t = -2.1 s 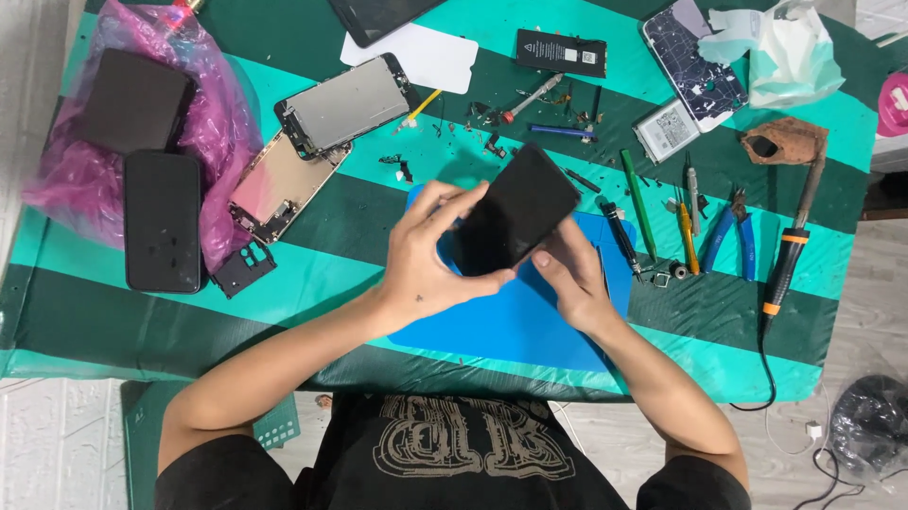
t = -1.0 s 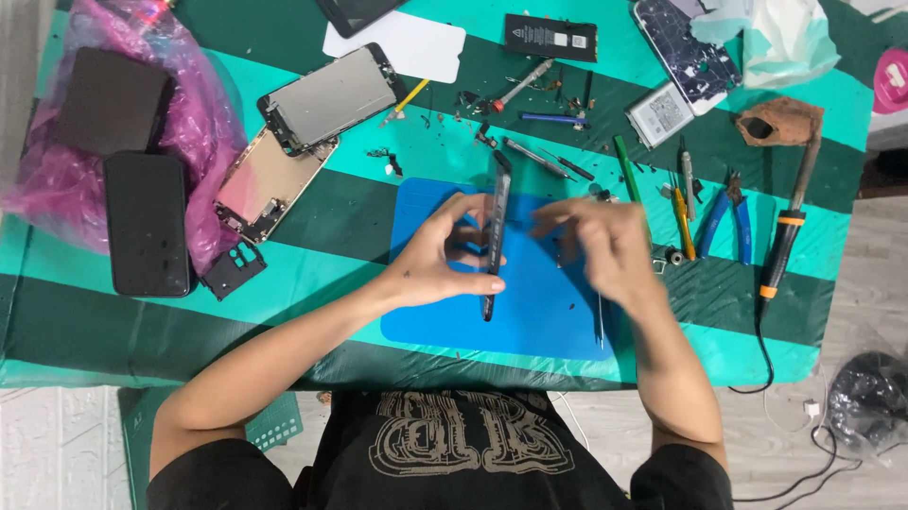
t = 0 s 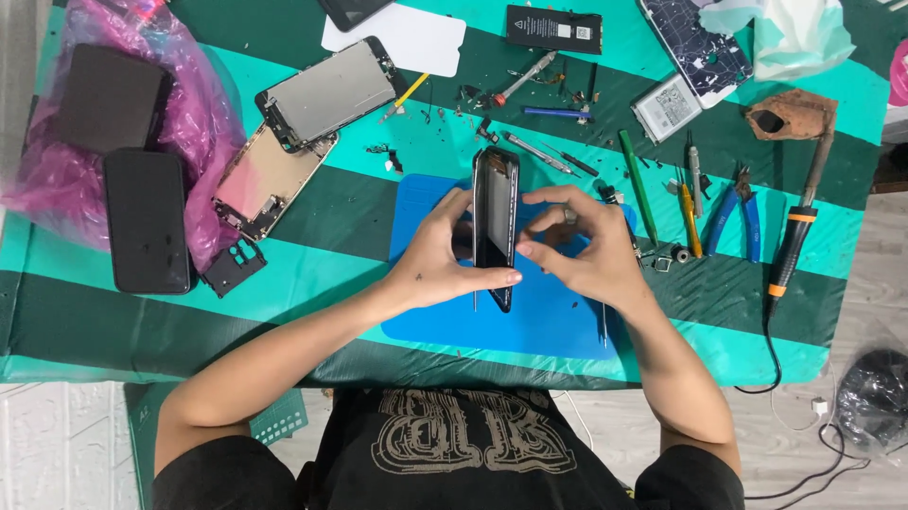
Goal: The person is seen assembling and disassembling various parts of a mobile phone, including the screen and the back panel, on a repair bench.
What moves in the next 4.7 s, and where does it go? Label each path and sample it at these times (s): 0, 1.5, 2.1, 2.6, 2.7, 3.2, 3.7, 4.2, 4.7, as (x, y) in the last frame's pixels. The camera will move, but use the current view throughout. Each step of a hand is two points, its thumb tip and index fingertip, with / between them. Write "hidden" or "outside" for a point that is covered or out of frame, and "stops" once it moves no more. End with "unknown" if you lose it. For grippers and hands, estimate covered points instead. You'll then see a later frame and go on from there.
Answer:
thin phone screen panel with silvery back: (478, 231) (459, 222) (449, 216) (457, 221) (459, 223) (467, 222) (506, 314) (490, 323) (487, 296)
black phone frame with orange flex cable: (501, 229) (529, 212) (532, 220) (518, 227) stops
left hand: (516, 274)/(503, 201) (485, 243)/(490, 215) (484, 240)/(499, 188) (499, 251)/(506, 202) (489, 246)/(509, 201) (487, 231)/(508, 212) (507, 329)/(496, 324) (503, 332)/(484, 317) (510, 298)/(488, 284)
right hand: (520, 246)/(519, 202) (566, 225)/(545, 166) (570, 227)/(551, 175) (611, 184)/(598, 177) (672, 163)/(665, 161) (694, 207)/(700, 204) (602, 153)/(608, 159) (436, 88)/(432, 87) (438, 83)/(430, 77)

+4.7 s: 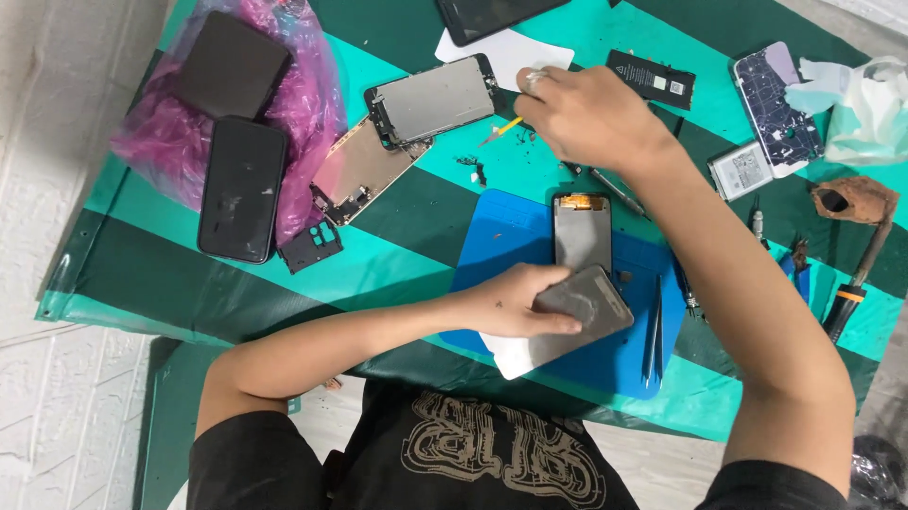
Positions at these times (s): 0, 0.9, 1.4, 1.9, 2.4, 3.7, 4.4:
thin phone screen panel with silvery back: (556, 322) (543, 269) (560, 275) (567, 285) (567, 291) (558, 289) (561, 280)
yellow-handled craft knife: (508, 127) (750, 284) (720, 313) (708, 327) (702, 312) (691, 309) (678, 293)
left hand: (580, 328)/(558, 310) (553, 260)/(565, 208) (581, 274)/(564, 272) (576, 267)/(563, 278) (576, 274)/(565, 290) (573, 285)/(556, 286) (590, 268)/(600, 220)
right hand: (542, 113)/(536, 105) (728, 283)/(749, 291) (716, 314)/(750, 309) (681, 335)/(689, 337) (679, 317)/(672, 315) (646, 306)/(649, 306) (607, 270)/(635, 278)

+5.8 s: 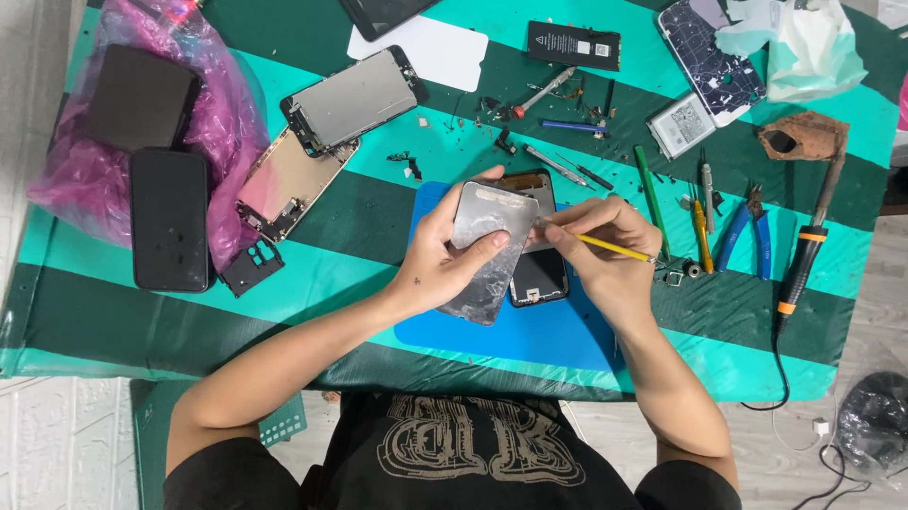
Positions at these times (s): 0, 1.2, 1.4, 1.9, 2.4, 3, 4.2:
thin phone screen panel with silvery back: (485, 252) (483, 248) (480, 246) (483, 250) (477, 243) (473, 238) (465, 227)
yellow-handled craft knife: (603, 245) (593, 253) (591, 250) (593, 247) (585, 252) (577, 252) (566, 254)
left hand: (509, 235)/(507, 172) (502, 228)/(496, 164) (500, 227)/(494, 165) (502, 230)/(498, 173) (498, 223)/(491, 164) (491, 214)/(486, 159) (481, 199)/(477, 167)
right hand: (536, 232)/(560, 237) (530, 241)/(554, 244) (527, 242)/(551, 244) (531, 235)/(553, 239) (518, 243)/(542, 245) (516, 245)/(539, 246) (506, 255)/(523, 252)

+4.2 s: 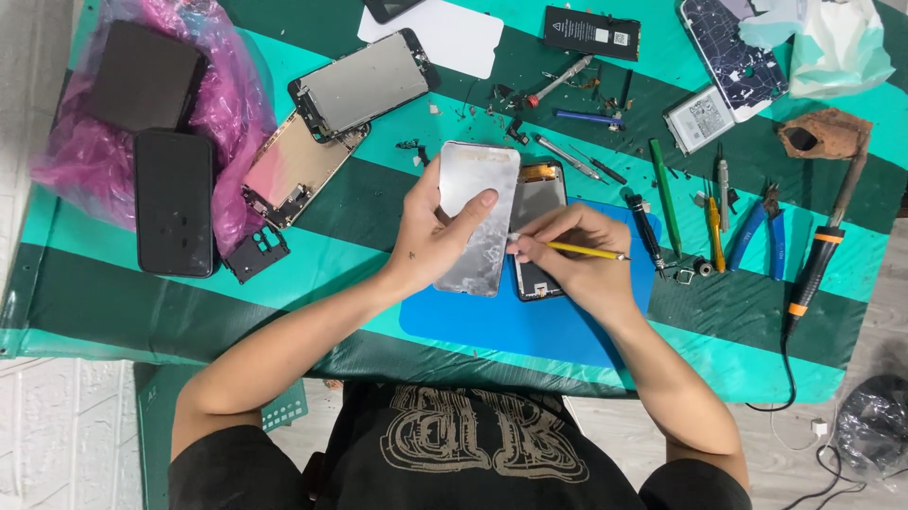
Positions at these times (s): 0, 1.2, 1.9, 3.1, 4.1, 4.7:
thin phone screen panel with silvery back: (475, 218) (446, 190) (445, 190) (430, 179) stops
yellow-handled craft knife: (577, 249) (552, 270) (553, 271) (574, 266) (536, 297) (521, 297)
left hand: (493, 191)/(489, 157) (460, 160)/(446, 119) (455, 160)/(442, 118) (427, 137)/(423, 131) (424, 139)/(415, 126) (414, 139)/(393, 118)
right hand: (515, 248)/(533, 246) (494, 277)/(508, 274) (494, 278)/(506, 276) (520, 257)/(541, 260) (504, 271)/(509, 282) (495, 274)/(496, 281)

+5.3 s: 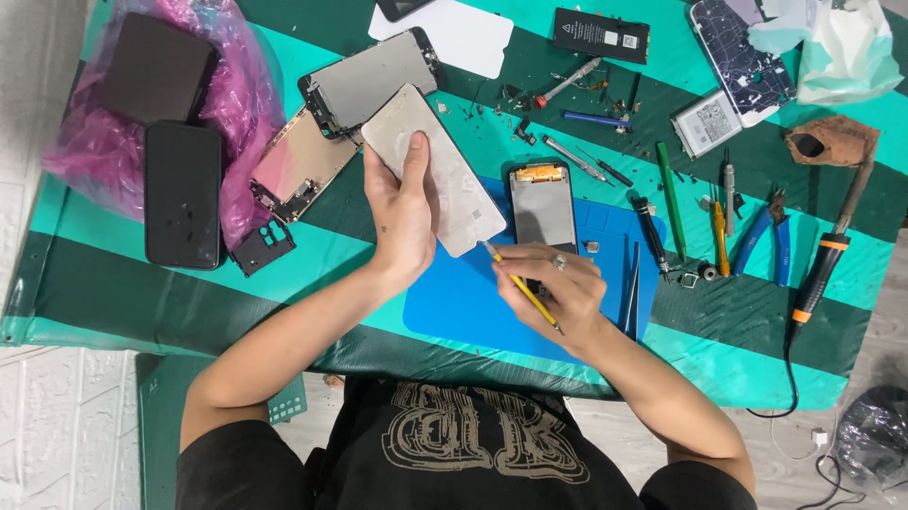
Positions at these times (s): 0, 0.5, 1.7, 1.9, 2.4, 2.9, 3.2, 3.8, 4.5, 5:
thin phone screen panel with silvery back: (433, 170) (432, 169) (429, 167) (430, 168) (430, 169) (431, 170) (436, 156) (491, 157) (487, 190) (479, 192)
yellow-handled craft knife: (524, 289) (520, 289) (512, 292) (512, 293) (512, 291) (513, 291) (536, 272) (609, 234) (613, 234) (643, 257)
left hand: (419, 136)/(398, 115) (419, 138)/(397, 116) (423, 125)/(410, 134) (422, 130)/(410, 131) (426, 131)/(410, 124) (427, 135)/(404, 119) (415, 149)/(366, 138) (473, 170)/(431, 130) (511, 216)/(515, 207) (510, 214)/(516, 209)
right hand: (499, 263)/(498, 269) (492, 263)/(491, 271) (486, 265)/(487, 271) (486, 264)/(487, 270) (486, 265)/(489, 270) (485, 263)/(487, 270) (503, 254)/(514, 260) (543, 221)/(565, 195) (538, 229)/(559, 202) (612, 229)/(632, 218)

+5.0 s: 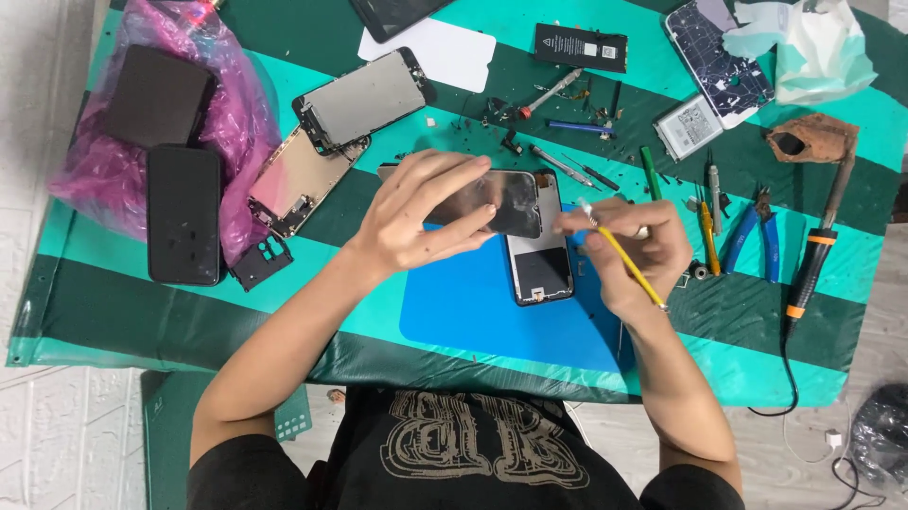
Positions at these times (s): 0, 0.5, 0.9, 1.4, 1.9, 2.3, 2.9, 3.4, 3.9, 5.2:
thin phone screen panel with silvery back: (463, 200) (463, 215) (466, 216) (465, 213) (463, 213) (464, 204) (468, 201) (482, 190) (482, 206) (465, 198)
yellow-handled craft knife: (623, 255) (620, 267) (619, 271) (615, 262) (619, 253) (620, 240) (619, 239) (626, 417) (762, 299) (612, 228)
left hand: (494, 219)/(498, 214) (482, 234)/(500, 231) (461, 246)/(503, 233) (484, 228)/(502, 227) (497, 230)/(502, 224) (497, 225)/(500, 215) (501, 217)/(498, 207) (510, 208)/(502, 197) (515, 234)/(513, 215) (494, 217)/(502, 211)
right hand: (592, 230)/(610, 219) (561, 246)/(585, 254) (555, 242)/(578, 250) (554, 236)/(575, 244) (557, 228)/(579, 235) (562, 217)/(580, 223) (557, 215)/(574, 219) (590, 449)/(598, 453) (705, 277)/(678, 273) (556, 215)/(568, 213)

